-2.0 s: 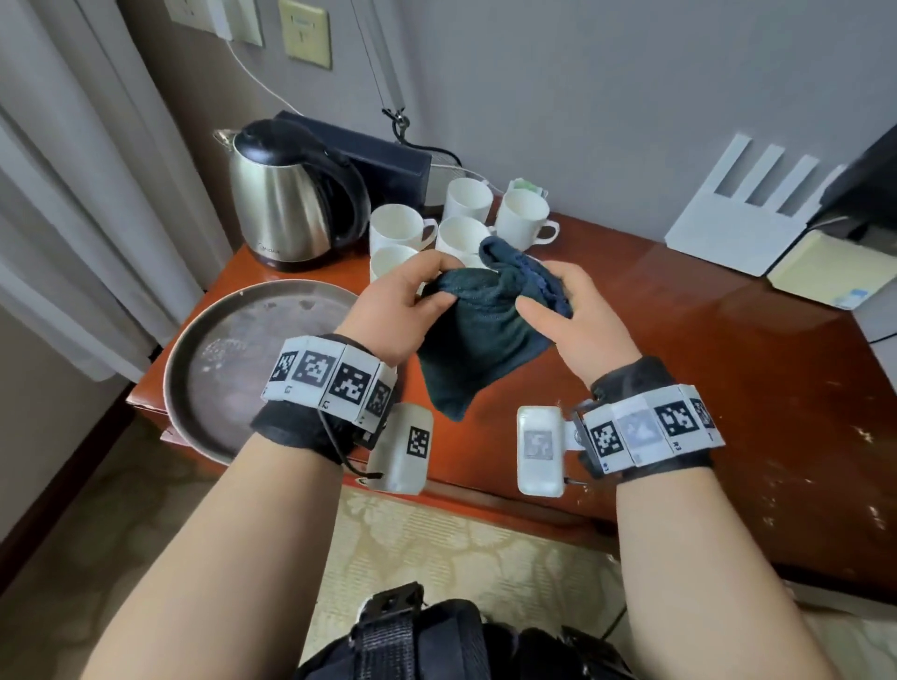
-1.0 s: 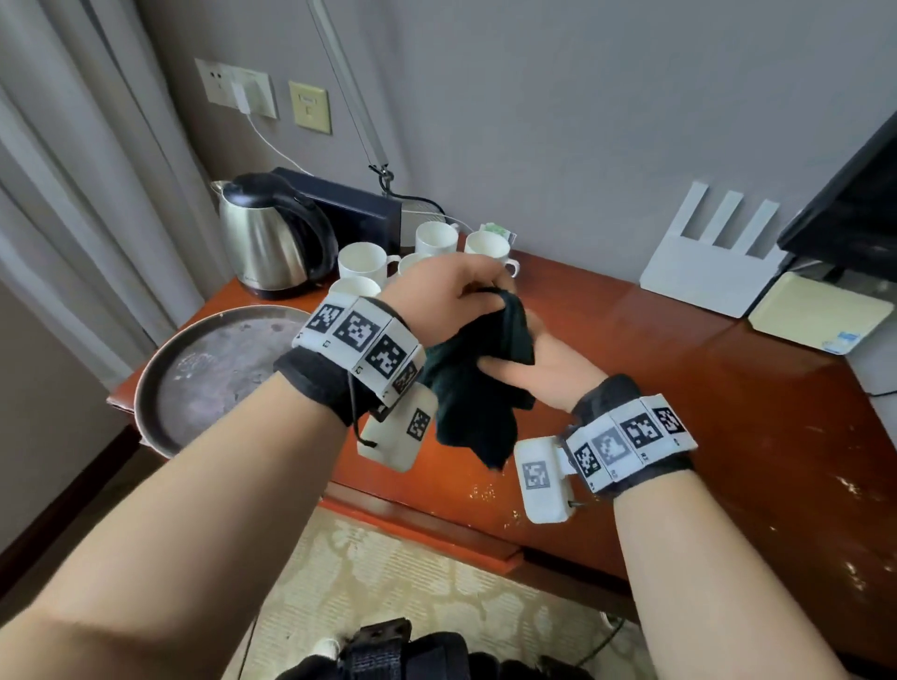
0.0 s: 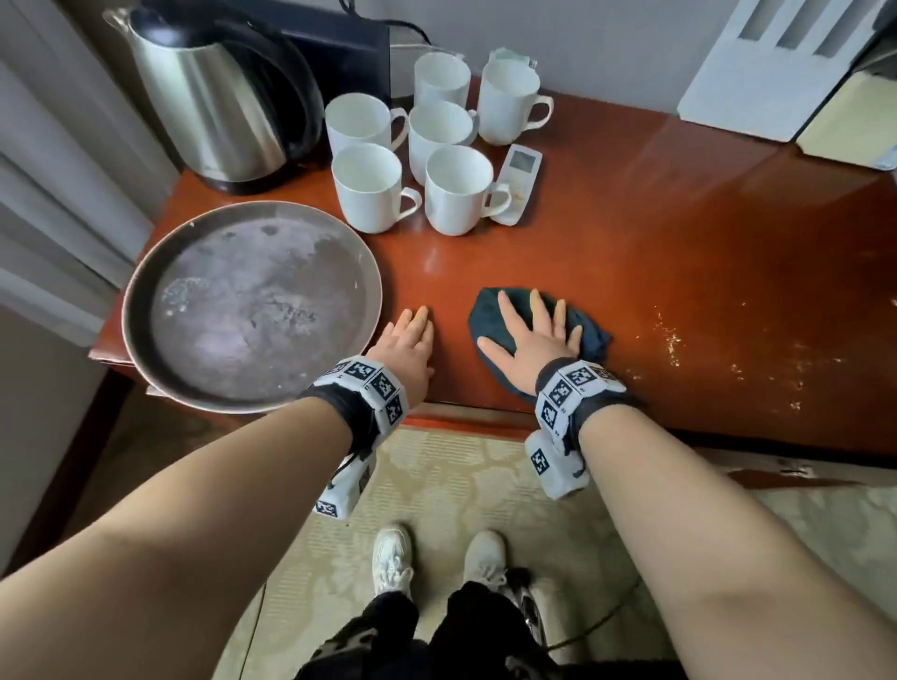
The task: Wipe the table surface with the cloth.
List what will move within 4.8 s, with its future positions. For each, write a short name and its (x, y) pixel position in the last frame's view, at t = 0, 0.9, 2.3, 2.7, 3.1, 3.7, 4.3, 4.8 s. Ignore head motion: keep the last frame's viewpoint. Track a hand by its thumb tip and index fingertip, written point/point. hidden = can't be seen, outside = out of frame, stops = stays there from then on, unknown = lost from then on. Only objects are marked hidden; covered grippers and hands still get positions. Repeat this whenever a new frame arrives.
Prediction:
dark teal cloth: (533, 331) (573, 315) (514, 385) (563, 362) (578, 385) (561, 390) (655, 301) (667, 336)
left hand: (428, 365)/(424, 316) (464, 358)/(446, 308) (460, 360)/(446, 310) (461, 361)/(446, 309) (460, 362)/(446, 309) (460, 362)/(446, 309) (584, 355)/(563, 306) (603, 360)/(582, 316)
right hand: (478, 339)/(497, 298) (547, 332)/(552, 305) (501, 405)/(499, 372) (558, 367)/(565, 339) (573, 405)/(568, 375) (560, 406)/(551, 372) (645, 320)/(640, 292) (671, 361)/(650, 333)

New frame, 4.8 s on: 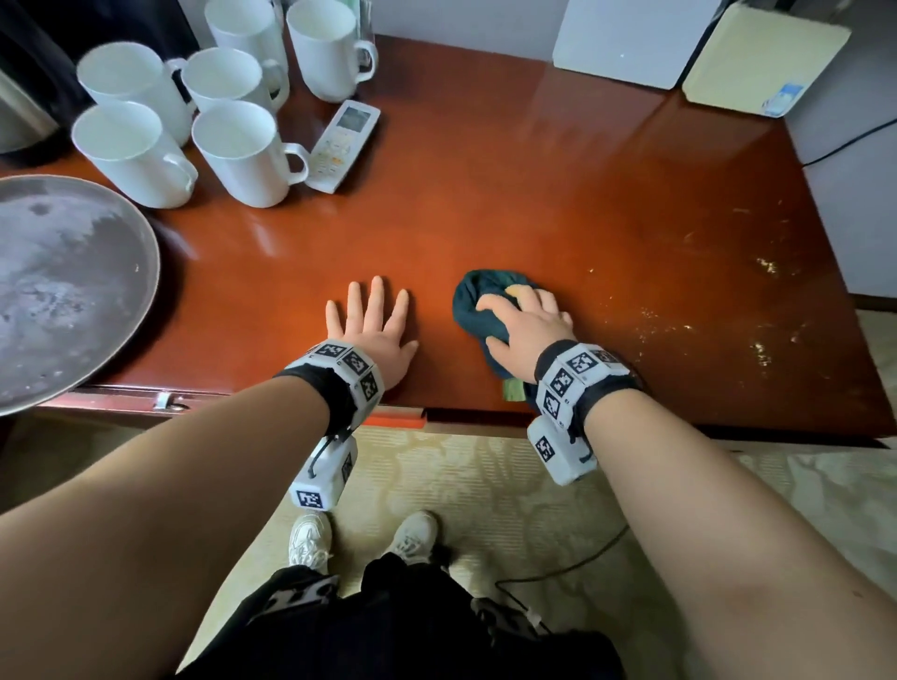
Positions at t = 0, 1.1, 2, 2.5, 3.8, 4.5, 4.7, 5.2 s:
dark teal cloth: (491, 308) (557, 373) (505, 349) (524, 327) (614, 343) (701, 340) (699, 340) (767, 324)
left hand: (418, 337)/(403, 289) (442, 328)/(437, 283) (438, 331)/(437, 283) (454, 314)/(455, 267) (553, 323)/(533, 281) (585, 336)/(563, 289) (601, 337)/(575, 292) (626, 335)/(592, 292)
right hand: (492, 335)/(477, 306) (569, 370)/(546, 363) (487, 377)/(490, 348) (523, 343)/(520, 312) (629, 370)/(608, 341) (707, 364)/(695, 334) (709, 360)/(689, 332) (773, 340)/(761, 314)

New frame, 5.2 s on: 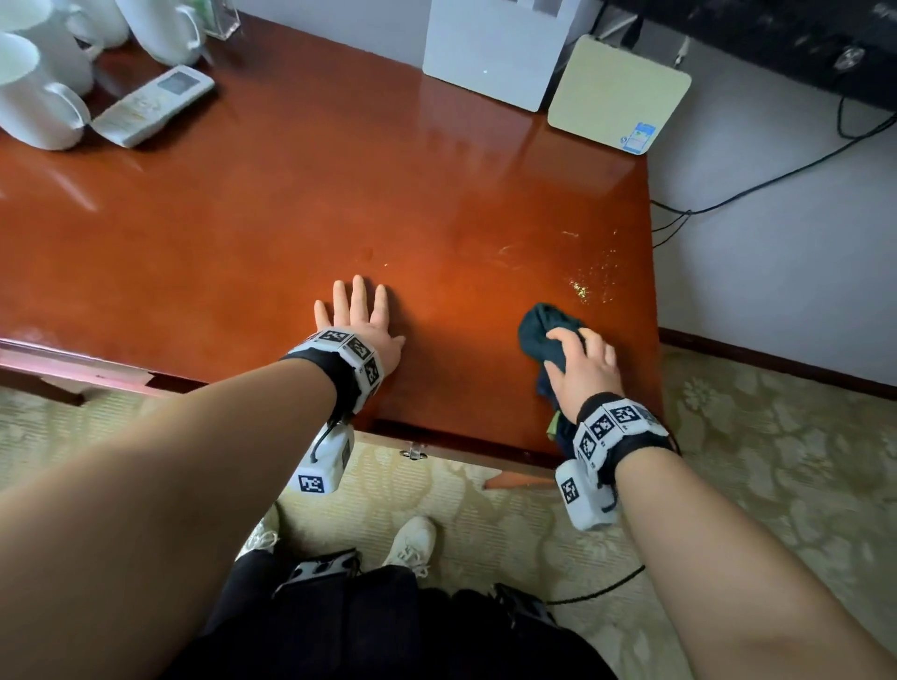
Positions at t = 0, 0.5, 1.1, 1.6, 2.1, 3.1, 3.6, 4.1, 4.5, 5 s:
dark teal cloth: (551, 344) (565, 376) (584, 361) (604, 339) (525, 319) (410, 274) (320, 254) (345, 279) (470, 291) (454, 294)
left hand: (400, 332)/(378, 285) (479, 357)/(457, 302) (488, 362)/(464, 309) (485, 370)/(468, 311) (481, 372)/(463, 309) (301, 281)/(268, 220) (279, 270)/(248, 218) (278, 270)/(247, 219) (280, 272)/(247, 221) (334, 294)/(323, 235)
right hand: (550, 359)/(550, 333) (564, 401)/(566, 365) (609, 345)/(605, 325) (597, 359)/(618, 320) (542, 342)/(523, 311) (411, 293)/(419, 257) (328, 274)/(321, 239) (361, 283)/(353, 253) (476, 300)/(483, 278) (463, 314)/(458, 291)

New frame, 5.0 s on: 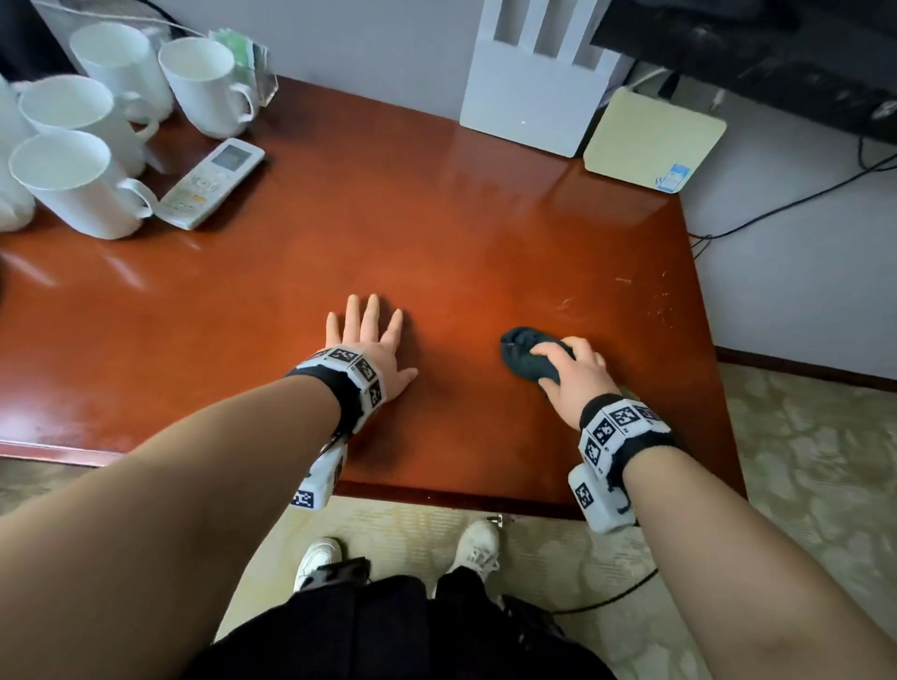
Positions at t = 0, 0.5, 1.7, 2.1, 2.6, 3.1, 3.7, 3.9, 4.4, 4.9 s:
dark teal cloth: (531, 355) (568, 311) (626, 337) (691, 282) (599, 284) (686, 281) (616, 331) (591, 370) (757, 456) (628, 453)
left hand: (417, 366)/(397, 305) (525, 364)/(486, 295) (584, 327)/(557, 277) (609, 316)/(564, 265) (582, 336)/(534, 259) (573, 339)/(517, 266) (567, 377)/(540, 287) (549, 425)/(545, 324) (562, 453)/(568, 352) (521, 450)/(527, 364)
right hand: (544, 375)/(533, 351) (582, 319)/(561, 305) (619, 363)/(596, 321) (687, 287)/(678, 262) (601, 300)/(574, 270) (689, 290)/(677, 265) (622, 349)/(602, 315) (570, 403)/(565, 359) (754, 473)/(763, 441) (617, 491)/(609, 437)

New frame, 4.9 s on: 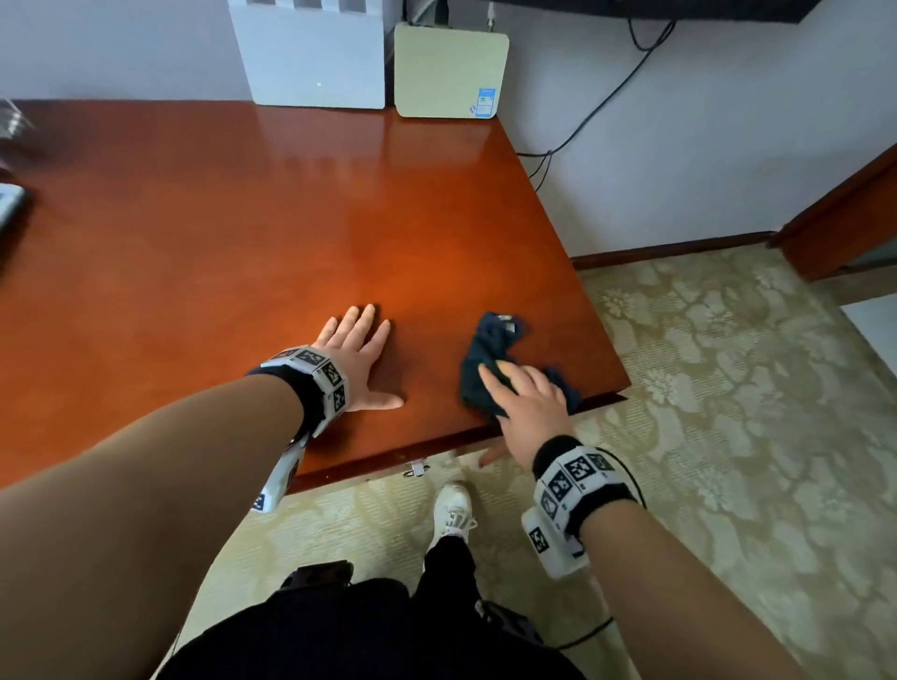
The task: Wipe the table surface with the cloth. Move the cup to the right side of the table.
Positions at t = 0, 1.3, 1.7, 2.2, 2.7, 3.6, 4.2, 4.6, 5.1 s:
dark teal cloth: (502, 367) (395, 339) (255, 410) (285, 349) (60, 490) outside outside outside outside
left hand: (403, 402)/(386, 320) (218, 430)/(166, 358) (118, 462)/(81, 400) (34, 500)/outside outside outside unknown
right hand: (503, 405)/(482, 359) (363, 347)/(384, 308) (221, 440)/(201, 420) (240, 329)/(249, 313) outside outside unknown

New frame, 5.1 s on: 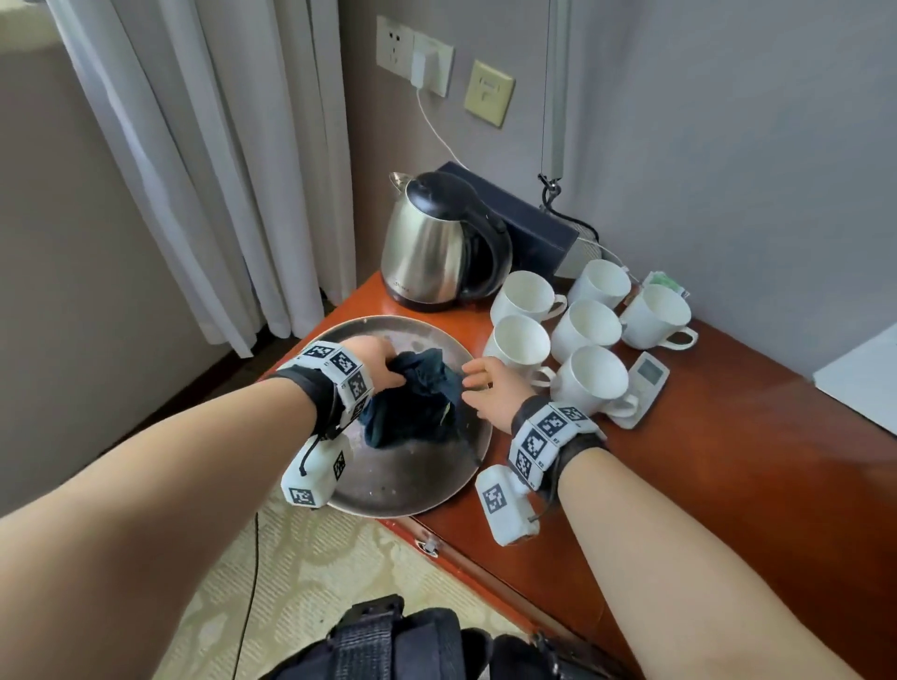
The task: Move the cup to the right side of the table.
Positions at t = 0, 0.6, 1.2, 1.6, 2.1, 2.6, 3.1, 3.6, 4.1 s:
dark teal cloth: (415, 400) (383, 382) (383, 382) (383, 382) (383, 382) (383, 382) hidden hidden hidden
white ceramic mug: (517, 348) (517, 349) (528, 356) (527, 361) (601, 400) (809, 497) outside outside outside
white ceramic mug: (590, 383) (590, 380) (582, 380) (611, 382) (719, 430) outside outside outside outside
left hand: (401, 378)/(386, 370) (518, 367)/(505, 311) (548, 379)/(531, 312) (541, 387)/(527, 317) (620, 443)/(614, 356) (871, 561)/(846, 456) outside outside outside
right hand: (466, 393)/(461, 371) (600, 382)/(626, 350) (565, 383)/(618, 335) (595, 380)/(653, 336) (705, 442)/(791, 387) outside outside outside outside

